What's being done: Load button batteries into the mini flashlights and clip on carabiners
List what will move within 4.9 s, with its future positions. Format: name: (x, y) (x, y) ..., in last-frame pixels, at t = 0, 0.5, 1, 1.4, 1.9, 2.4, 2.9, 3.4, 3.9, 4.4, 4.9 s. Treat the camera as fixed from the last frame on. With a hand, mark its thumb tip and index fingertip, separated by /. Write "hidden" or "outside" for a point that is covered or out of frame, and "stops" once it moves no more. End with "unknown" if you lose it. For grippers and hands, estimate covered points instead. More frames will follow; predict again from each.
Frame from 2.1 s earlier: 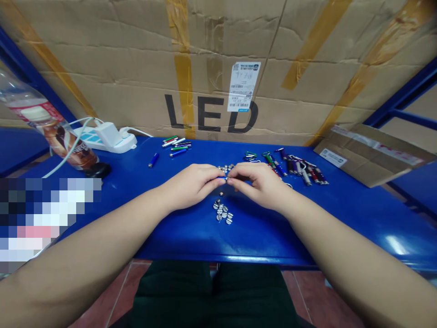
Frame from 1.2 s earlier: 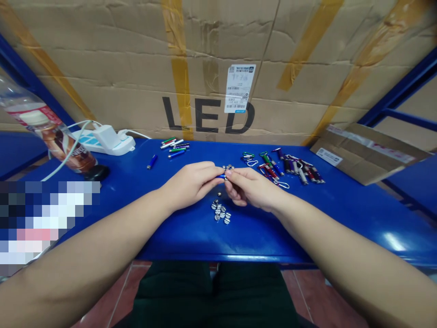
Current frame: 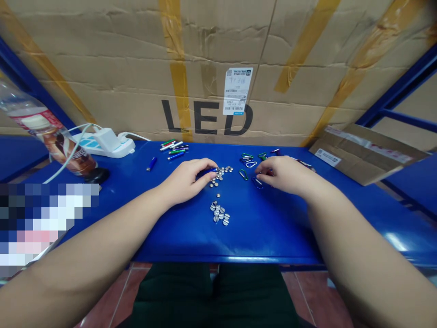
blue mini flashlight: (207, 171) (206, 170) (212, 172) (214, 175) (214, 174) (214, 171) (213, 168) (221, 178) (288, 162) (288, 168) hidden
blue carabiner: (258, 180) (253, 178) (234, 164) (224, 164) (223, 163) (221, 165) (229, 167) (237, 167) (296, 142) (284, 151) hidden
left hand: (216, 174)/(218, 171) (215, 173)/(216, 169) (220, 176)/(222, 168) (225, 180)/(224, 172) (226, 178)/(223, 173) (226, 177)/(222, 171) (218, 172)/(218, 166) (221, 186)/(224, 174) (216, 183)/(220, 181) (216, 185)/(219, 185) (215, 185)/(219, 184)
right hand: (258, 175)/(257, 176) (255, 180)/(251, 178) (234, 168)/(236, 159) (225, 170)/(228, 161) (224, 171)/(232, 169) (222, 174)/(231, 174) (229, 169)/(232, 166) (238, 162)/(244, 163) (293, 139)/(294, 137) (286, 147)/(283, 146) (275, 157)/(273, 156)

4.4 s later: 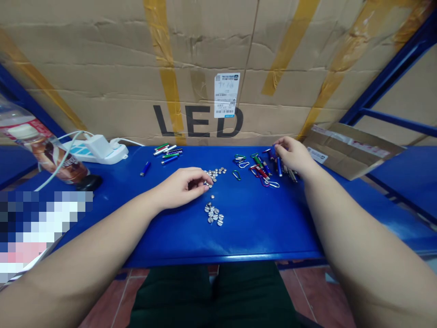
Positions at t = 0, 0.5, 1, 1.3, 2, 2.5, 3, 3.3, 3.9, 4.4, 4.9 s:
blue mini flashlight: (170, 159) (170, 159) (170, 159) (170, 159) (170, 159) (170, 159) (170, 159) (170, 159) (170, 159) (176, 163) (213, 176)
silver carabiner: (272, 184) (272, 184) (272, 184) (272, 184) (272, 184) (272, 184) (272, 184) (269, 183) (248, 178) (248, 178) hidden
dark red carabiner: (264, 179) (264, 179) (264, 179) (264, 179) (264, 179) (271, 176) (288, 179) hidden hidden hidden hidden
left hand: (209, 187)/(212, 187) (208, 187)/(212, 186) (208, 187)/(211, 187) (208, 188)/(211, 186) (208, 187)/(211, 187) (205, 184)/(208, 183) (204, 185)/(207, 184) (204, 185)/(207, 184) (165, 165)/(168, 157) (173, 167)/(174, 163) (208, 180)/(210, 174)
right hand: (276, 147)/(273, 146) (266, 157)/(265, 156) (267, 174)/(266, 170) (270, 171)/(270, 170) (272, 169)/(273, 168) (269, 176)/(273, 179) (284, 184)/(281, 178) (267, 190)/(269, 185) (253, 177)/(253, 176) (251, 181)/(252, 177) (223, 179)/(220, 175)

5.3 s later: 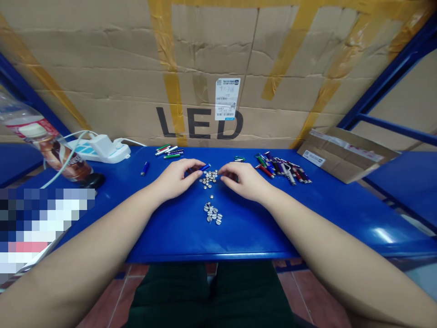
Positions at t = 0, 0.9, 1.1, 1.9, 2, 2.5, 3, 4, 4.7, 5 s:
blue mini flashlight: (203, 169) (203, 179) (205, 179) (203, 182) (203, 182) (201, 181) (200, 181) (203, 181) (186, 163) (184, 165)
left hand: (204, 172)/(206, 168) (209, 183)/(209, 178) (211, 184)/(210, 179) (206, 182)/(207, 178) (206, 183)/(207, 179) (206, 182)/(207, 179) (205, 182)/(205, 178) (208, 186)/(207, 181) (193, 169)/(192, 165) (192, 170)/(191, 166)
right hand: (221, 179)/(215, 177) (217, 177)/(217, 181) (216, 180)/(216, 182) (216, 184)/(210, 182) (215, 185)/(210, 185) (218, 182)/(212, 180) (217, 190)/(211, 191) (214, 183)/(213, 185) (210, 184)/(204, 181) (199, 190)/(195, 187)

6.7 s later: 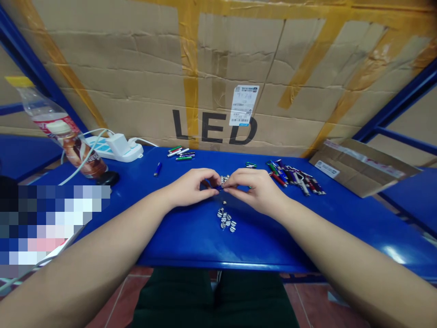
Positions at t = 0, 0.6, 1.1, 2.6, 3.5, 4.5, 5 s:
silver button battery: (225, 202) (225, 202) (223, 202) (227, 186) hidden hidden hidden
silver flashlight end cap: (221, 210) (221, 210) (221, 210) (221, 210) (227, 203) (228, 183) (228, 184)
left hand: (219, 192)/(220, 187) (220, 188)/(219, 182) (220, 187)/(225, 179) (222, 193)/(224, 189) (220, 189)/(225, 182) stops
right hand: (225, 189)/(223, 190) (235, 196)/(229, 196) (228, 205)/(221, 205) (232, 193)/(228, 190) (233, 205)/(229, 206) (231, 187)/(231, 188) (231, 187)/(232, 189)

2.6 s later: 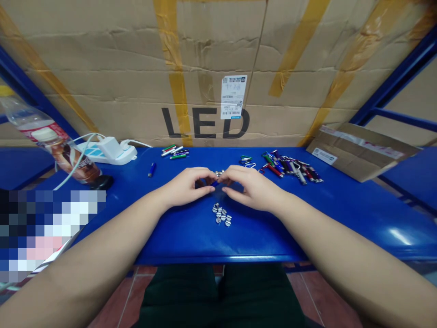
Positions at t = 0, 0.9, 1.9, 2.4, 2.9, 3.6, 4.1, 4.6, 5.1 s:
silver flashlight end cap: (216, 206) (222, 198) (220, 178) stops
right hand: (225, 188)/(221, 185) (228, 200)/(223, 201) (224, 182)/(224, 183) (224, 182)/(224, 184) (224, 183)/(223, 184) (225, 183)/(223, 185) (226, 182)/(224, 185) (227, 181)/(225, 182) (225, 183)/(223, 187)

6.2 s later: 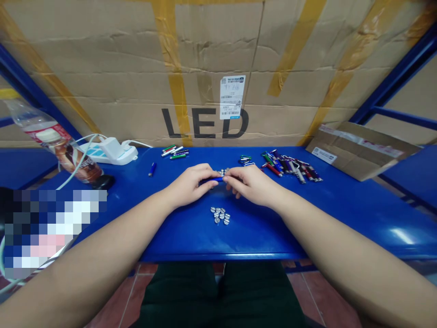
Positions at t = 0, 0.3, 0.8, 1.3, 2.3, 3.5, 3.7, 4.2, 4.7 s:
blue mini flashlight: (216, 179) (218, 180) (218, 178) (220, 178) (205, 165) (205, 170) (206, 171) (207, 172) (209, 174)
blue carabiner: hidden hidden hidden hidden (246, 161) (244, 158) (242, 163) (239, 168) (230, 170)
silver flashlight end cap: (224, 179) (226, 180) (223, 178) (226, 178) (210, 164) (213, 170) (213, 171) (216, 173) (217, 174)
left hand: (217, 182)/(224, 178) (218, 182)/(224, 178) (218, 179)/(219, 182) (220, 181)/(224, 177) (206, 167)/(208, 164) (211, 173)/(213, 170) (212, 173)/(213, 171) (214, 175)/(215, 173) (215, 177)/(216, 172)
right hand: (222, 179)/(228, 189) (219, 178)/(227, 190) (223, 183)/(227, 189) (223, 174)/(231, 186) (257, 163)/(251, 162) (243, 160)/(247, 154) (242, 163)/(242, 156) (235, 164)/(242, 155) (230, 170)/(234, 162)

